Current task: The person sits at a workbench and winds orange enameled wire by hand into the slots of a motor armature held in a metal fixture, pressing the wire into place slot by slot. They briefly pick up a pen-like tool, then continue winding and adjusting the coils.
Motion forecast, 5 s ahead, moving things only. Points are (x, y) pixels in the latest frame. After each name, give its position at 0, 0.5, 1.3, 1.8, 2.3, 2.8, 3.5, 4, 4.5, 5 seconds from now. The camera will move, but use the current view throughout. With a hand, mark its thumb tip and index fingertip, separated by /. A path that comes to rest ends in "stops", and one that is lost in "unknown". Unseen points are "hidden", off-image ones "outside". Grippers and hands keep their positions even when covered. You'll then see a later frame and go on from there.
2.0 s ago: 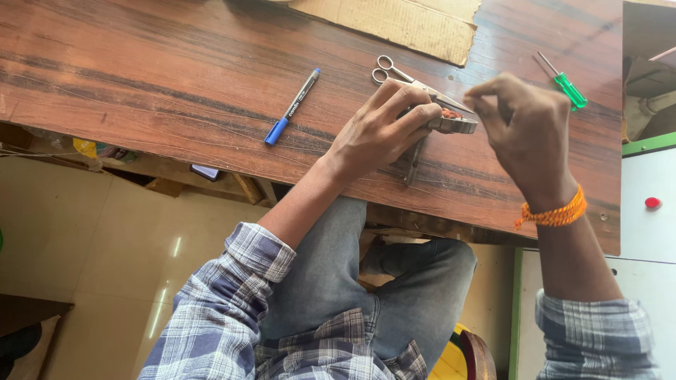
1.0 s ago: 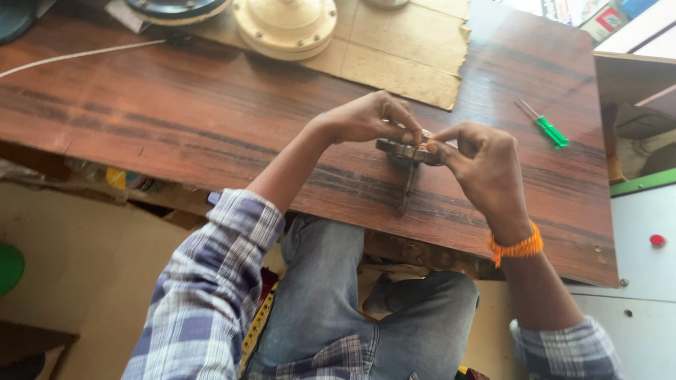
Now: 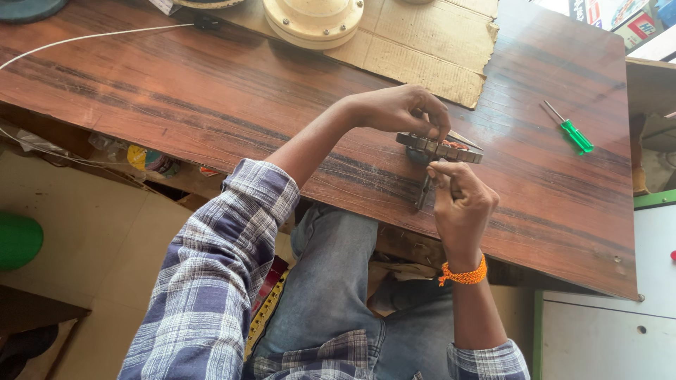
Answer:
left hand: (443, 141)/(452, 142) (442, 169)/(463, 141) (450, 166)/(461, 138) (459, 143)/(464, 135) (445, 144)/(456, 142) (453, 168)/(463, 142) (453, 172)/(465, 145) (460, 145)/(466, 140) (442, 143)/(455, 139) (458, 169)/(465, 144)
right hand: (436, 170)/(434, 163) (455, 195)/(448, 190) (476, 132)/(485, 139) (461, 133)/(467, 131) (446, 168)/(449, 165) (484, 189)/(491, 188) (477, 125)/(487, 132) (466, 135)/(471, 134) (448, 176)/(450, 172) (486, 189)/(490, 190)

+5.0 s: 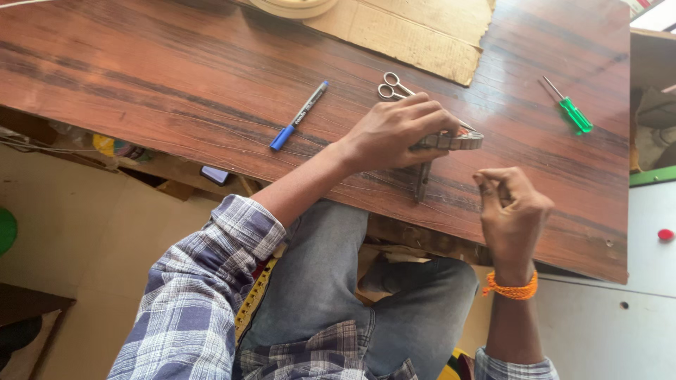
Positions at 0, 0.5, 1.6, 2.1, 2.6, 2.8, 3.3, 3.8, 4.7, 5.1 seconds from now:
left hand: (450, 153)/(458, 126) (447, 155)/(457, 127) (436, 132)/(450, 127) (436, 132)/(449, 125) (440, 127)/(452, 124) (442, 166)/(469, 116) (445, 155)/(457, 129) (449, 151)/(456, 105) (435, 131)/(450, 126) (434, 158)/(466, 115)
right hand: (480, 174)/(483, 175) (478, 132)/(487, 145) (442, 157)/(448, 154) (437, 175)/(433, 169) (441, 189)/(436, 177) (466, 188)/(466, 177) (474, 139)/(480, 139) (460, 98)/(465, 96) (439, 159)/(441, 157) (447, 181)/(440, 179)

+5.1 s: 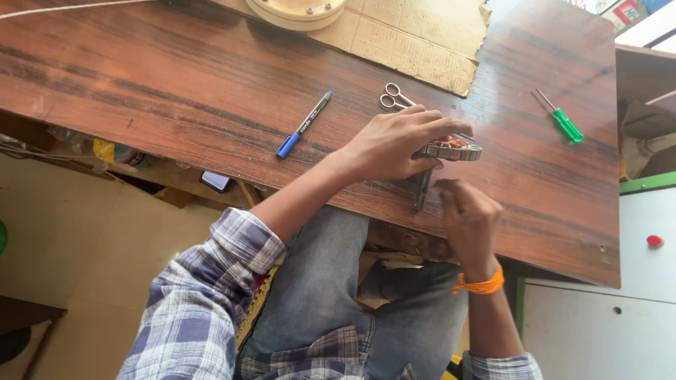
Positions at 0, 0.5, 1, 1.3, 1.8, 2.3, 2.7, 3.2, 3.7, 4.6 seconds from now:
left hand: (435, 165)/(465, 124) (440, 162)/(455, 136) (437, 162)/(451, 139) (436, 162)/(451, 140) (439, 162)/(453, 140) (465, 137)/(466, 132) (439, 140)/(451, 134) (440, 165)/(459, 136) (439, 164)/(454, 138) (447, 142)/(451, 136)
right hand: (447, 188)/(440, 185) (470, 157)/(480, 162) (479, 156)/(487, 163) (473, 153)/(481, 154) (476, 140)/(482, 147) (470, 118)/(477, 116) (439, 158)/(442, 156) (438, 194)/(435, 192) (480, 165)/(489, 170) (463, 118)/(469, 114)

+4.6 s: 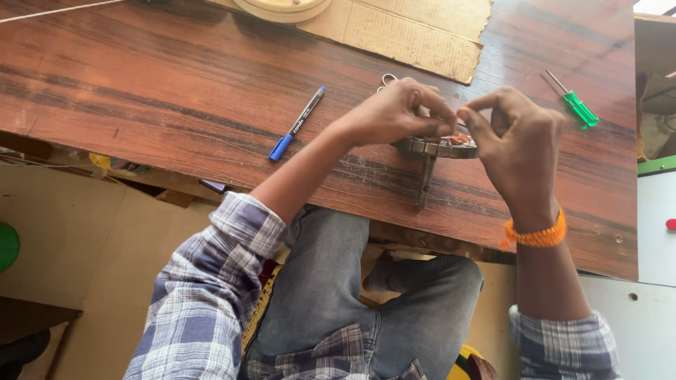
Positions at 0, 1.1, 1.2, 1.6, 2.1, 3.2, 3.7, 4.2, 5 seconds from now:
left hand: (449, 135)/(454, 128) (448, 159)/(457, 133) (448, 160)/(457, 132) (444, 162)/(455, 134) (446, 161)/(455, 134) (432, 133)/(445, 129) (435, 132)/(445, 130) (436, 160)/(447, 135) (457, 132)/(460, 82)
right hand: (466, 109)/(473, 105) (489, 179)/(487, 175) (492, 169)/(498, 172) (472, 150)/(483, 156) (470, 158)/(481, 162) (442, 143)/(445, 140) (430, 184)/(427, 180) (485, 179)/(489, 178) (468, 105)/(477, 110)

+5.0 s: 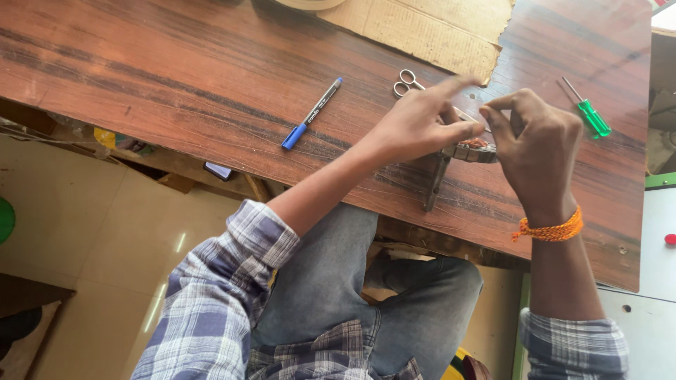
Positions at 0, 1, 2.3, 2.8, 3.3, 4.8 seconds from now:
blue marker cap: (294, 136) (294, 136) (294, 136) (294, 136) (294, 136) (404, 311)
left hand: (472, 132)/(477, 83) (452, 137)/(468, 134) (302, 218)/(295, 235) (233, 168)/(222, 152) (238, 179)/(241, 171) (398, 322)/(403, 316)
right hand: (485, 106)/(494, 111) (449, 163)/(453, 161) (596, 139)/(586, 140) unknown

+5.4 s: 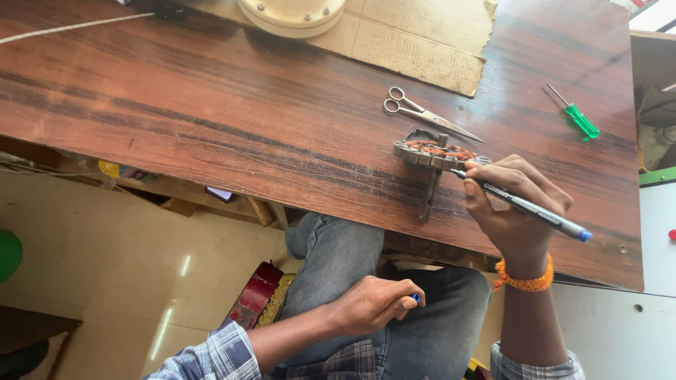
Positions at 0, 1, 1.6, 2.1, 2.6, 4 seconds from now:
grey marker pen with blue end: (522, 205) (527, 196) (533, 194) (501, 292) (470, 306) outside
blue marker cap: (415, 299) (422, 301) (420, 299) (420, 267) (408, 288) (408, 276)
left hand: (416, 304)/(419, 301) (422, 306)/(424, 304) (420, 302)/(423, 300) (417, 269)/(432, 276) (404, 288)/(418, 294) (405, 280)/(418, 283)
right hand: (468, 175)/(477, 167) (466, 176)/(475, 167) (473, 180)/(479, 172) (491, 291)/(483, 276) (442, 306)/(442, 295) outside

